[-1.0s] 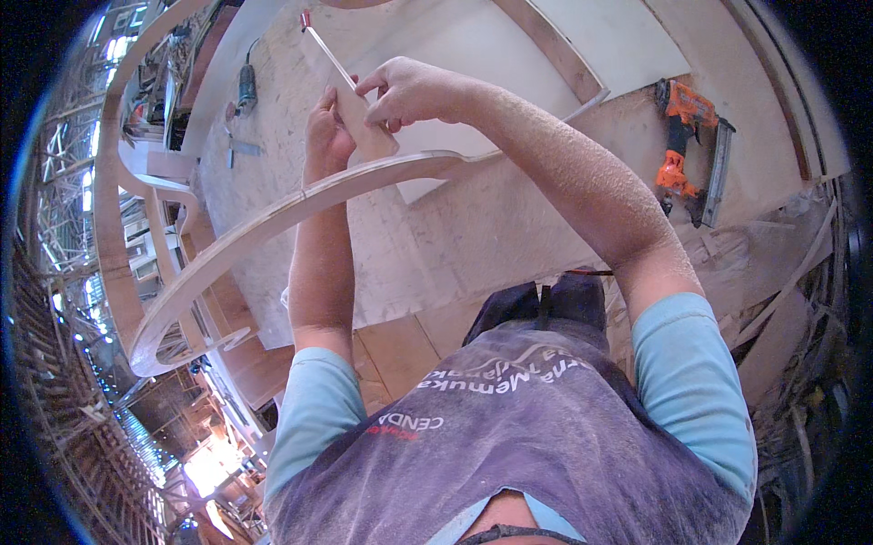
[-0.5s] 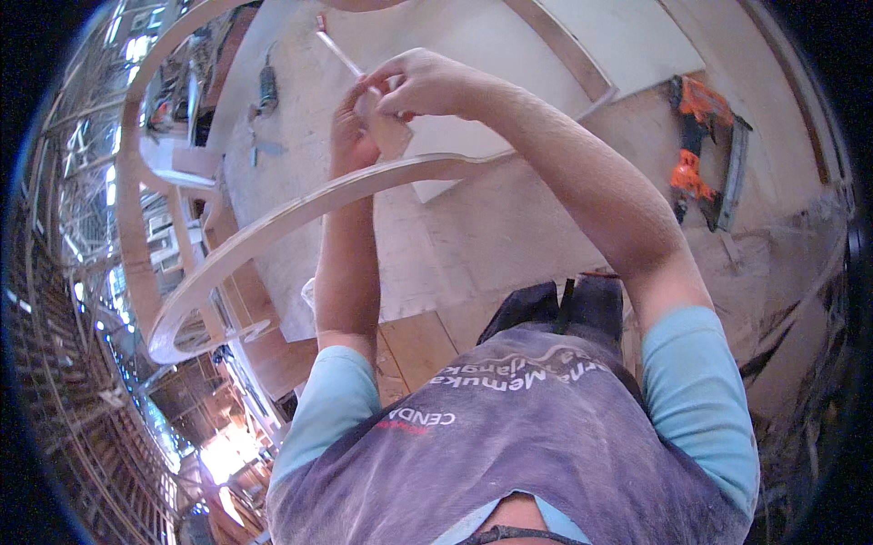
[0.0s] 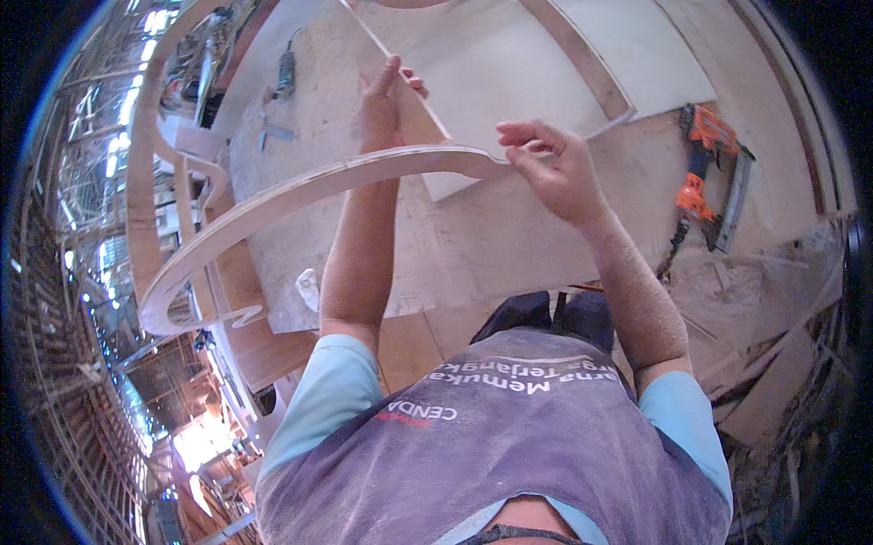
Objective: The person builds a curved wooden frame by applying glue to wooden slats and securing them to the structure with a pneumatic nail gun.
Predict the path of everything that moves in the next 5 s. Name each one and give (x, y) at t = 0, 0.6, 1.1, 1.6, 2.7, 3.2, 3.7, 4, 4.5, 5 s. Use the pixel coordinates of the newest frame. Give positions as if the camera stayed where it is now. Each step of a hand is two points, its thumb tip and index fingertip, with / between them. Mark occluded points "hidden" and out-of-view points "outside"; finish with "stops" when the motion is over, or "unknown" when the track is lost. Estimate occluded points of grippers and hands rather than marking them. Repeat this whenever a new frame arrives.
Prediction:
orange pneumatic nail gun: (708, 161) (708, 161) (713, 161) (716, 156) (521, 249) (509, 250) (502, 253) stops
right hand: (514, 149)/(504, 131) (653, 185)/(655, 174) (695, 187)/(712, 188) (698, 181)/(726, 169) (494, 257)/(491, 274) (477, 257)/(481, 288) (479, 258)/(468, 239) (483, 252)/(473, 276) (480, 252)/(472, 278) (476, 261)/(468, 244)

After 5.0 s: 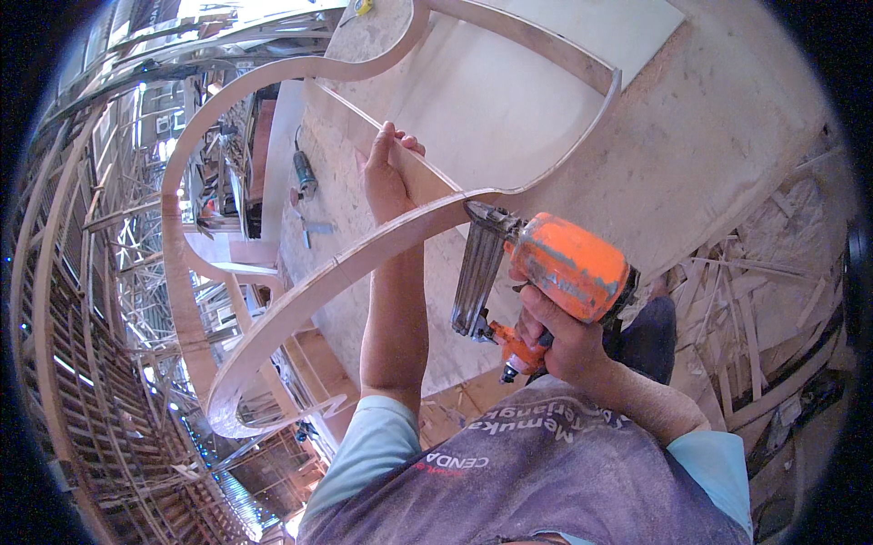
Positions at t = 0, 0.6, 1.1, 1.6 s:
left hand: (388, 127)/(385, 131) (392, 125)/(394, 120) (383, 122)/(382, 112) (382, 122)/(385, 131)
right hand: (527, 300)/(515, 285) (529, 295)/(528, 318) stops

